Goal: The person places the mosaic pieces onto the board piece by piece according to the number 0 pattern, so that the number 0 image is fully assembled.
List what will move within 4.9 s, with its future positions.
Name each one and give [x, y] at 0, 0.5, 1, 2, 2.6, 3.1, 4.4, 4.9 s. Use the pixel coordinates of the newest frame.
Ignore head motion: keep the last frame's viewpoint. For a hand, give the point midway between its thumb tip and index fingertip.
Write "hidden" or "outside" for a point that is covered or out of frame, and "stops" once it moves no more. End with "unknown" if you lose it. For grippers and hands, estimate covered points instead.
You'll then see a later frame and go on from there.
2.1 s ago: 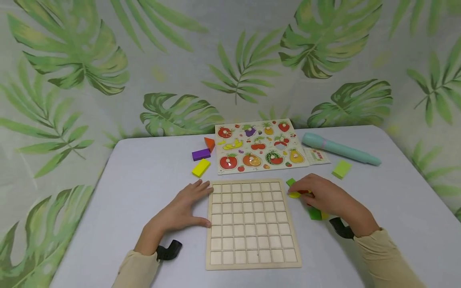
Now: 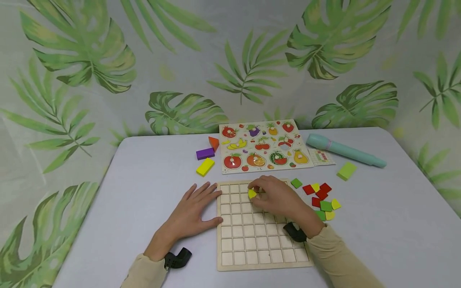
red square mosaic tile: [308, 190] [308, 190] [308, 190] [308, 190] [308, 190] [308, 190] [289, 186] [267, 188]
right hand: [254, 195] [248, 197] [249, 198] [257, 195] [286, 187] [304, 187] [289, 188] [268, 190]

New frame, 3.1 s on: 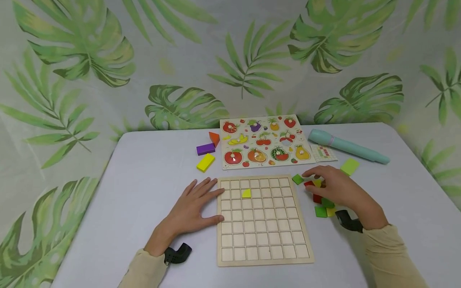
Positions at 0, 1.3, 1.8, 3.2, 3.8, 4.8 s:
red square mosaic tile: [309, 185] [290, 182] [268, 184] [256, 192] stops
right hand: [306, 183] [291, 184] [269, 187] [271, 188] [297, 180] [315, 184]

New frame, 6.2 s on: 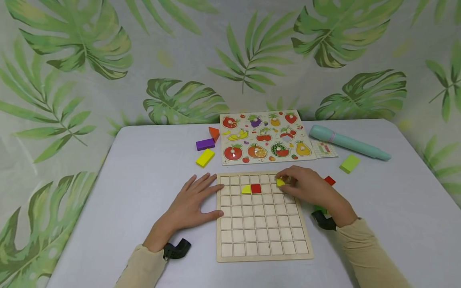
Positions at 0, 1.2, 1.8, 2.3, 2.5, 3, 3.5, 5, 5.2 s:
yellow quarter-circle mosaic tile: [280, 182] [266, 189] stops
red square mosaic tile: [329, 181] [329, 181] [329, 181] [329, 181] [329, 181] [330, 179] [332, 177] [281, 188] [275, 194]
right hand: [281, 184] [271, 189] [295, 182] [316, 177] [323, 177] [331, 179] [333, 179] [285, 190] [278, 194]

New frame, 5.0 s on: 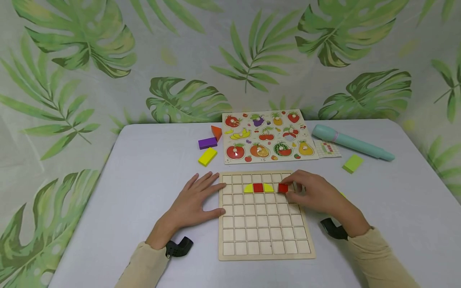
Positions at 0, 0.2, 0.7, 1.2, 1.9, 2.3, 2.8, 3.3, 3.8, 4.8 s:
red square mosaic tile: [283, 188] [277, 193] [270, 197] stops
red square mosaic tile: [327, 188] [327, 188] [327, 188] [327, 188] [327, 188] [327, 188] [327, 188] [327, 186] [327, 183] [319, 182]
right hand: [287, 189] [280, 194] [274, 199] [275, 200] [301, 186] [314, 181] [325, 181] [325, 186] [328, 184] [320, 183]

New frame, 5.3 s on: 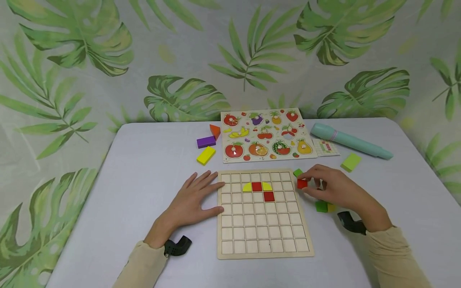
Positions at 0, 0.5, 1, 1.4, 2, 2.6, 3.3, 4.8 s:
red square mosaic tile: [303, 183] [285, 194] [274, 204] [271, 207] stops
red square mosaic tile: [320, 193] [320, 193] [320, 193] [320, 193] [320, 193] [320, 193] [321, 194] [294, 201]
right hand: [304, 186] [286, 197] [274, 205] [271, 209] [271, 206] [301, 193] [321, 190] [295, 203]

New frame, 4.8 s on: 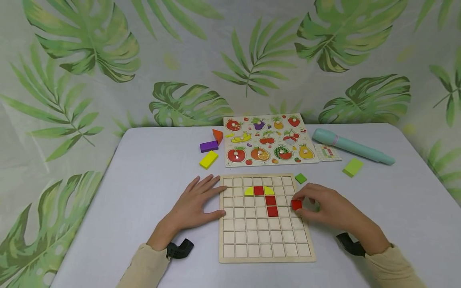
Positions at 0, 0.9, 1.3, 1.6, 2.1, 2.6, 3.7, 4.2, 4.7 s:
red square mosaic tile: [296, 205] [275, 223] stops
yellow quarter-circle mosaic tile: [344, 201] [344, 201] [344, 201] [344, 201] [344, 201] [344, 201] [346, 213] [346, 215] [339, 213]
right hand: [297, 207] [276, 225] [276, 226] [279, 224] [310, 208] [337, 200] [350, 212] [346, 216] [337, 216]

